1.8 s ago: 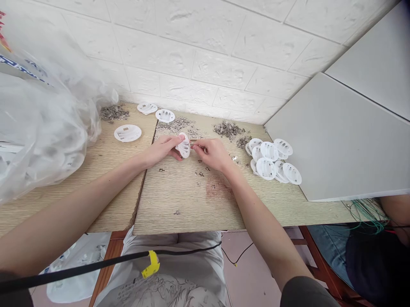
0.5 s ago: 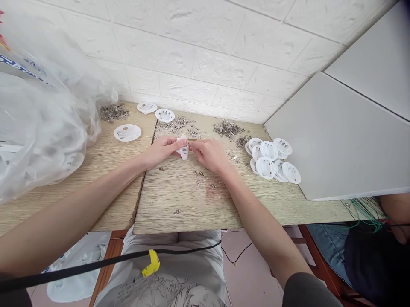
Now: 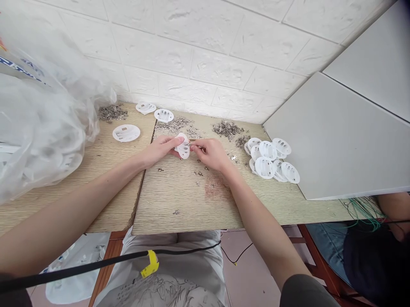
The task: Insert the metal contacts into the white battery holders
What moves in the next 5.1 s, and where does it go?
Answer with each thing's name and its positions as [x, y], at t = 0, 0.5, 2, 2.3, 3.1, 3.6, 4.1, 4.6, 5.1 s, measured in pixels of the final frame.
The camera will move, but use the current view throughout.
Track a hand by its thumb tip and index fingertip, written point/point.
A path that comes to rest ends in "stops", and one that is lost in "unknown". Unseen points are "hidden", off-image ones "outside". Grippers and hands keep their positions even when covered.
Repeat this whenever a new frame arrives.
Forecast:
white round battery holder: [183, 147] [184, 148] [185, 148] [184, 149] [184, 144] [184, 148] [188, 165] [190, 168] [184, 174]
thin metal tool: [193, 146] [191, 147] hidden hidden [196, 142] [195, 136] [197, 138] [201, 142] [207, 138]
left hand: [186, 139]/[190, 150] [189, 142]/[191, 153] [191, 143]/[191, 154] [191, 143]/[191, 155] [190, 147]/[194, 140] [182, 130]/[190, 139] [191, 149]/[190, 145] [188, 159]/[188, 157] [184, 165]/[183, 166]
right hand: [193, 147]/[191, 153] [193, 148]/[192, 155] [193, 147]/[191, 153] [192, 148]/[189, 151] [190, 141]/[187, 145] [188, 140]/[191, 144] [189, 138]/[191, 145] [192, 141]/[198, 149] [196, 135]/[196, 142]

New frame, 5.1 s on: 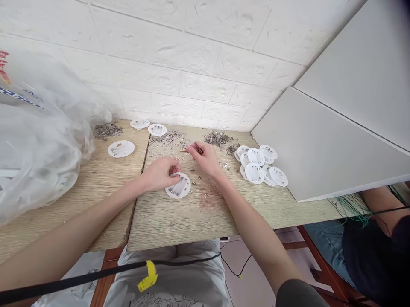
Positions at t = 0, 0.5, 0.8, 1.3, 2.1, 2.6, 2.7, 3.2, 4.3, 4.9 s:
white round battery holder: [178, 185] [186, 172] [185, 170] [183, 171] [184, 165] [185, 160] [185, 159] [184, 159] [182, 155] [187, 155]
left hand: [178, 177]/[177, 177] [182, 168]/[180, 172] [181, 166]/[181, 169] [179, 166]/[181, 167] [180, 161]/[181, 161] [185, 153]/[180, 152] [186, 152]/[181, 150] [184, 152]/[180, 146] [180, 148]/[176, 144] [184, 148]/[178, 143]
right hand: [187, 147]/[189, 154] [193, 144]/[196, 153] [193, 144]/[197, 152] [192, 145]/[196, 153] [188, 145]/[193, 155] [183, 151]/[185, 151] [184, 151]/[186, 153] [183, 152]/[182, 151] [190, 145]/[190, 151] [191, 149]/[193, 149]

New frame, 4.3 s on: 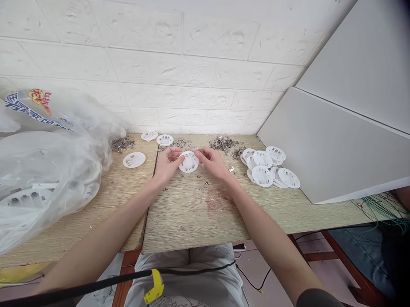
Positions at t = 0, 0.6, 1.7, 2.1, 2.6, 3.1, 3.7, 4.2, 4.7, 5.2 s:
white round battery holder: [188, 162] [193, 162] [271, 159] [269, 165] stops
white round battery holder: [134, 159] [134, 159] [134, 159] [134, 159] [137, 156] [153, 153] [172, 155] [177, 160] stops
thin metal tool: [202, 153] [206, 154] [280, 156] hidden hidden hidden hidden hidden [208, 156] [212, 154]
small metal contact: hidden hidden hidden hidden hidden hidden hidden [208, 167] [202, 163] [204, 157]
left hand: [186, 156]/[183, 152] [189, 156]/[184, 151] [182, 160]/[185, 155] [155, 155]/[157, 145] [143, 157]/[141, 149] [152, 151]/[154, 143] [170, 155]/[171, 146] [176, 159]/[177, 151] [177, 160]/[179, 153] [178, 161]/[179, 154]
right hand: [195, 152]/[196, 158] [196, 156]/[199, 156] [273, 156]/[273, 154] [266, 142]/[259, 141] [207, 154]/[204, 157] [220, 155]/[217, 154] [210, 163]/[211, 166] [209, 167]/[210, 167] [203, 164]/[205, 163] [204, 159]/[202, 157]

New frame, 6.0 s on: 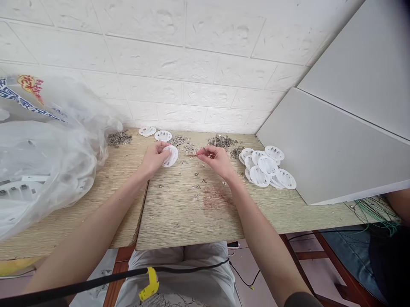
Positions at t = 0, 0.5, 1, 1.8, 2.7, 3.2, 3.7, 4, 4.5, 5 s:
white round battery holder: [170, 156] [173, 159] [178, 166] [188, 157] [189, 162] stops
small metal contact: [197, 154] [196, 156] [185, 163] [194, 153] stops
left hand: [172, 151]/[172, 149] [174, 155]/[174, 151] [182, 162]/[182, 153] [185, 152]/[191, 146] [190, 152]/[193, 154] [190, 152]/[193, 155] [191, 153]/[194, 155] [190, 151]/[194, 156] [186, 148]/[190, 157] [186, 149]/[190, 156]
right hand: [199, 155]/[198, 156] [197, 156]/[196, 157] [186, 164]/[184, 165] [194, 152]/[195, 153] [195, 155]/[192, 154] [195, 155]/[192, 156] stops

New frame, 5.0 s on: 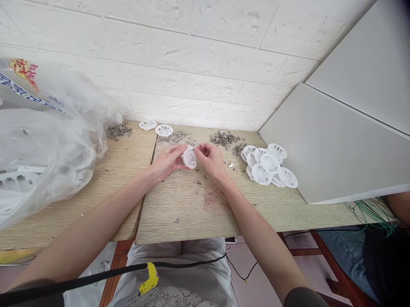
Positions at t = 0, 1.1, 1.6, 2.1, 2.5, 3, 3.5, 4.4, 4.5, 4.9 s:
white round battery holder: [189, 157] [183, 154] [178, 156] [179, 158] stops
thin metal tool: [204, 150] [198, 152] [190, 156] stops
left hand: [188, 144]/[192, 152] [182, 140]/[186, 149] [180, 141]/[183, 153] [181, 142]/[182, 154] stops
right hand: [195, 149]/[196, 153] [192, 151]/[193, 159] [189, 157]/[188, 163] [187, 159]/[187, 164] [188, 158]/[189, 165] [187, 159]/[190, 166] stops

